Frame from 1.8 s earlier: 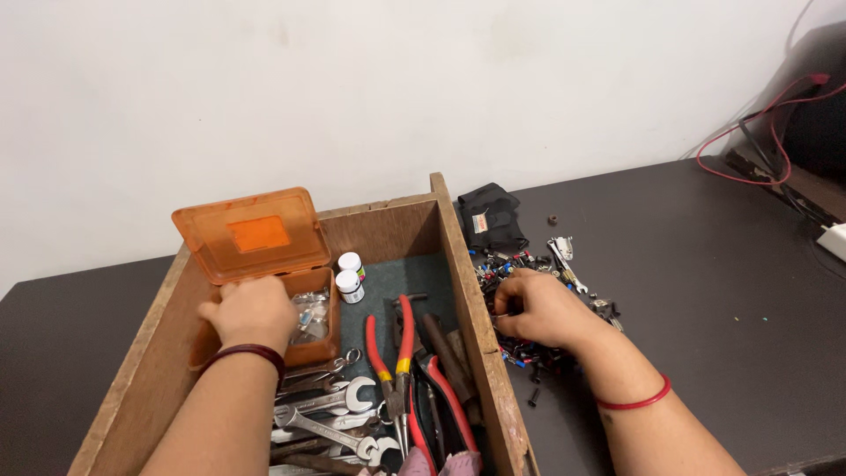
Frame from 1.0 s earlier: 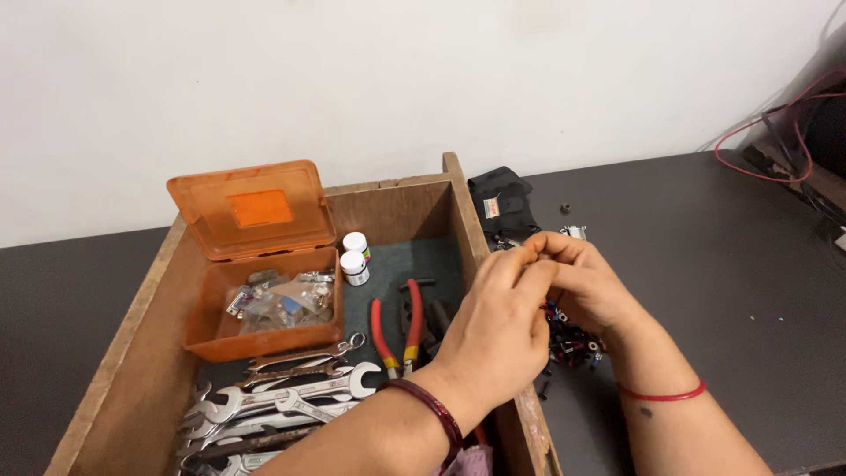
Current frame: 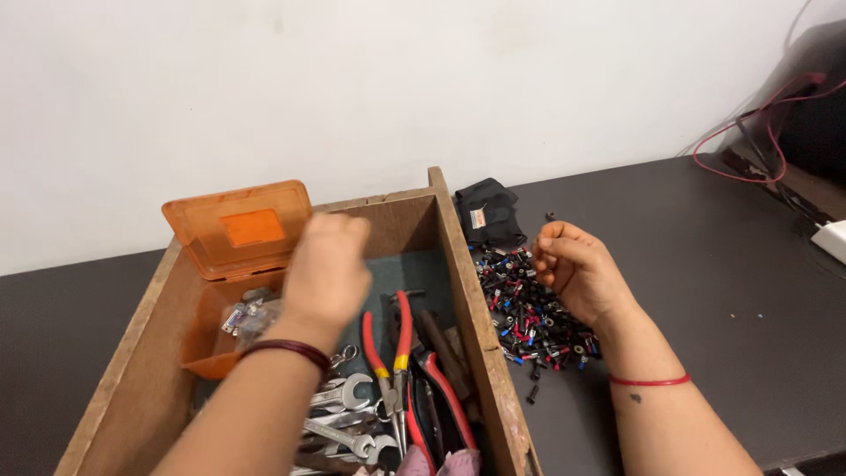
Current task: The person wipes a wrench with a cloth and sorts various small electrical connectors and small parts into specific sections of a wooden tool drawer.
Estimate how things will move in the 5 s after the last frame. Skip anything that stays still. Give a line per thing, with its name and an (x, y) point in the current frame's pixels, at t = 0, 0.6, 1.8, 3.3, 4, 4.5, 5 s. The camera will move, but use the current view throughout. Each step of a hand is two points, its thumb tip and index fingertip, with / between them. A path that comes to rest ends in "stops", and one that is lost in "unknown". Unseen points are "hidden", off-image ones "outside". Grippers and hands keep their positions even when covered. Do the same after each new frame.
blue and silver connector: hidden hidden hidden (517, 310) (393, 236) (315, 294) hidden
left hand: (349, 256)/(362, 237) (295, 276)/(290, 270) (518, 343)/(525, 351) (514, 317)/(516, 297) (398, 236)/(386, 228) (305, 304)/(298, 292) (312, 289)/(305, 280)
right hand: (545, 237)/(546, 239) (495, 288)/(501, 255) (499, 278)/(503, 272) (533, 280)/(515, 284) (517, 263)/(510, 270) (509, 269)/(504, 277) (507, 274)/(502, 280)

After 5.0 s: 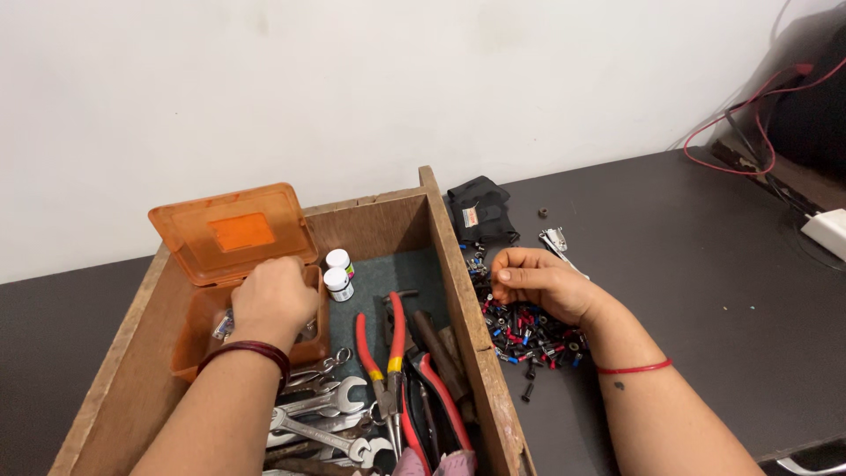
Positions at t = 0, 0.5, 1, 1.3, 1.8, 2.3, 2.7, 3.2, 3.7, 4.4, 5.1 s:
small silver wrench: (564, 258) hidden hidden hidden (551, 247) (545, 255) (543, 282) (494, 315) (345, 295) hidden hidden
left hand: (307, 292)/(300, 282) (430, 269)/(420, 245) (494, 302)/(489, 296) (495, 307)/(502, 259) (484, 308)/(481, 235) (484, 310)/(484, 241) (495, 307)/(492, 234) (506, 293)/(510, 292) (397, 216)/(399, 219) (272, 395)/(273, 384) (306, 354)/(299, 350)
right hand: (502, 273)/(498, 279) (506, 259)/(506, 266) (523, 234)/(526, 243) (542, 224)/(548, 235) (560, 268)/(563, 254) (547, 273)/(560, 269) (545, 267)/(540, 266) (538, 325)/(524, 313) (524, 301)/(507, 298) (529, 281)/(523, 282) (564, 232)/(570, 226)

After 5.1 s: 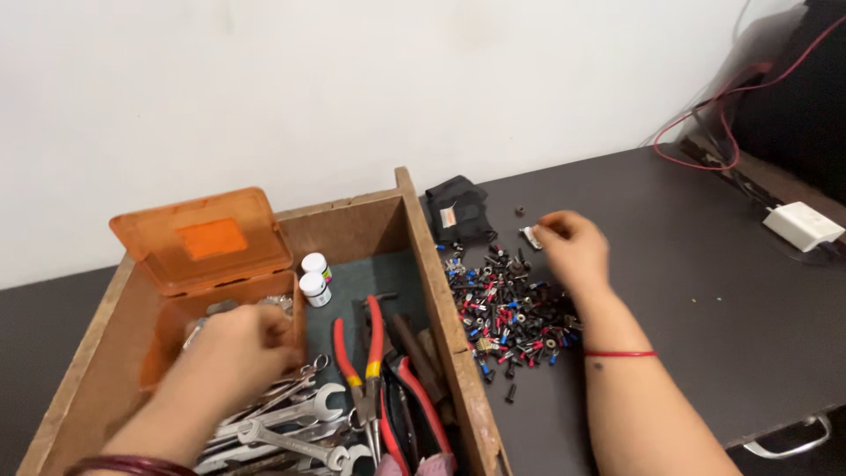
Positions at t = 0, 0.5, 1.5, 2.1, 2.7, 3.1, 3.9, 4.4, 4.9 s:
flat silver metal connector: (533, 238) (522, 250) (490, 286) hidden hidden hidden hidden hidden hidden
left hand: (284, 356)/(277, 352) (482, 304)/(475, 281) (490, 295)/(494, 281) (445, 292)/(448, 289) (262, 305)/(256, 294) (334, 269)/(330, 269) (499, 344)/(506, 320) (494, 346)/(505, 326) (494, 315)/(498, 293)
right hand: (539, 226)/(546, 220) (528, 255)/(530, 248) (510, 282)/(517, 269) (507, 267)/(491, 267) (522, 224)/(523, 231) (482, 288)/(485, 276) (519, 265)/(523, 253) (511, 268)/(516, 255) (496, 289)/(494, 278)

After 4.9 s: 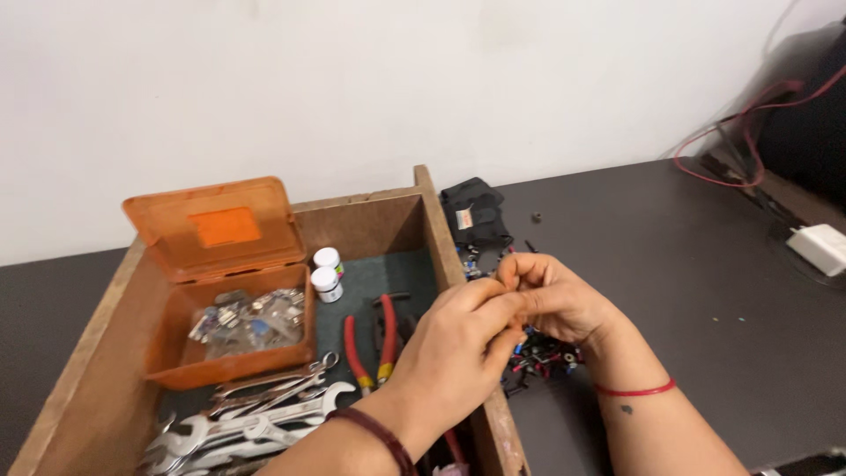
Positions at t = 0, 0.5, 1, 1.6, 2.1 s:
tiny metal connector: (514, 299) (490, 292) hidden hidden hidden
left hand: (517, 328)/(523, 305) (494, 298)/(490, 286) (295, 281)/(291, 269) (529, 391)/(542, 365) (516, 387)/(532, 361)
right hand: (515, 300)/(513, 289) (527, 301)/(505, 292) (521, 276)/(510, 275) (564, 234)/(567, 241) (567, 258)/(583, 246)

